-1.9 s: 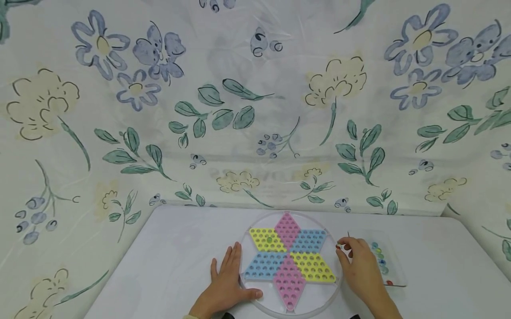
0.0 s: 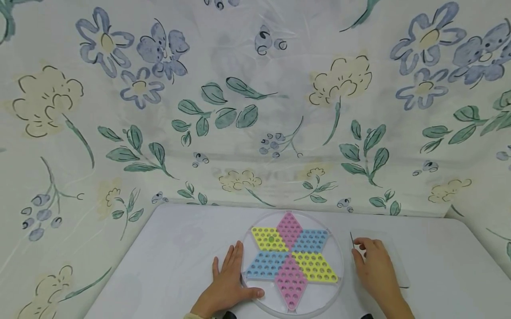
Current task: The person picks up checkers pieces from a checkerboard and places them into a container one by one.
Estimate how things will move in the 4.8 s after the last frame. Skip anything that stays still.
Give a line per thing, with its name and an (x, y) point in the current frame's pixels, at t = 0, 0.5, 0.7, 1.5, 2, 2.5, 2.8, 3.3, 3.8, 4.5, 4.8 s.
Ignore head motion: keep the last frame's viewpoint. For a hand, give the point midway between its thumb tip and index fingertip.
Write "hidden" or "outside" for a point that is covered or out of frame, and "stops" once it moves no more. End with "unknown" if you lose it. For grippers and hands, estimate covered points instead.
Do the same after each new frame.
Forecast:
right hand: (340, 245) (320, 241) (314, 240) (291, 236) (280, 237) (270, 234) (264, 233) (260, 234) stops

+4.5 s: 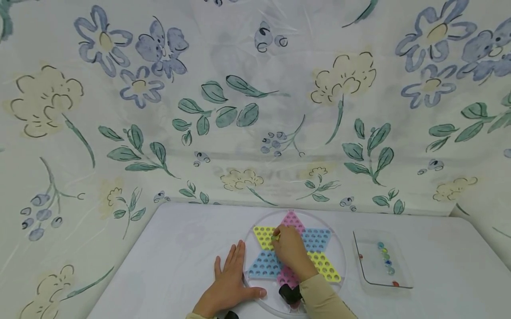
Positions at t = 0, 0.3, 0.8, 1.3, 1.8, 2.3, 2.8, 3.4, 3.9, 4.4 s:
green glass marble: (274, 237) (274, 237) (277, 236) (281, 237) (288, 238) (300, 240) (316, 240) (335, 242) (350, 246) (362, 250)
right hand: (260, 237) (261, 237) (264, 236) (269, 237) (276, 238) (286, 239) (301, 239) (320, 241) (335, 245) (346, 248)

